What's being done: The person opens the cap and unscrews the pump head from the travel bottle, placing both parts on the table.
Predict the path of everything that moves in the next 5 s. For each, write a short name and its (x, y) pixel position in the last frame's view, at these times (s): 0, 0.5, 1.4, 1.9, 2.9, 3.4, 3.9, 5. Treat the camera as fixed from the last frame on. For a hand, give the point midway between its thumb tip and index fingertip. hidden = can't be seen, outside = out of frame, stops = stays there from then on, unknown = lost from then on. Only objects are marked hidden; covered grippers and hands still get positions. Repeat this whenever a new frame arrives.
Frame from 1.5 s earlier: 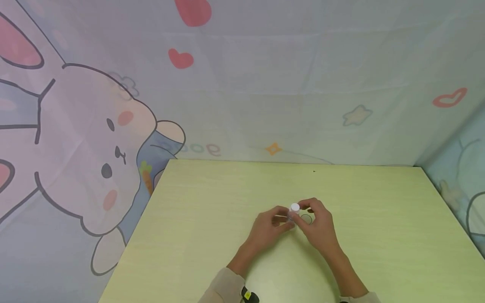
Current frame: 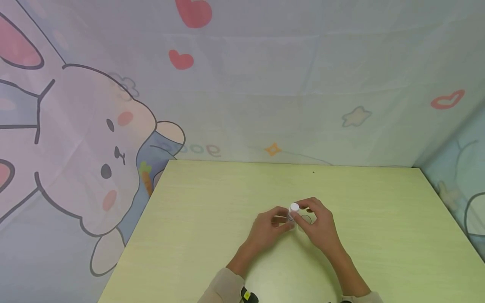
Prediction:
white pump head: (294, 209) (295, 209) (295, 208) (295, 207) (299, 204) (301, 203) (302, 203) (305, 202)
right hand: (288, 207) (288, 207) (290, 205) (291, 204) (294, 200) (296, 199) (298, 199) (301, 197)

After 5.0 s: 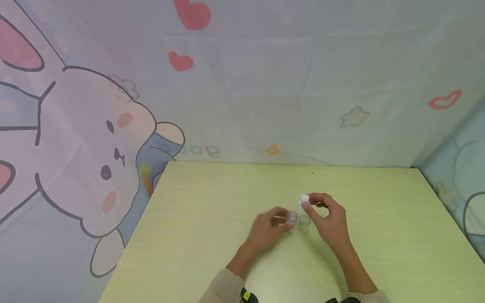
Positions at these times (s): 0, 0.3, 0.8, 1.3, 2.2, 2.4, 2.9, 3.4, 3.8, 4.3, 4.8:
white pump head: (304, 202) (305, 201) (308, 201) (311, 201) (314, 202) (315, 202) (316, 203) (317, 203) (318, 204) stops
right hand: (300, 198) (301, 197) (304, 196) (307, 196) (309, 197) (310, 197) (311, 197) (312, 197) (314, 198) stops

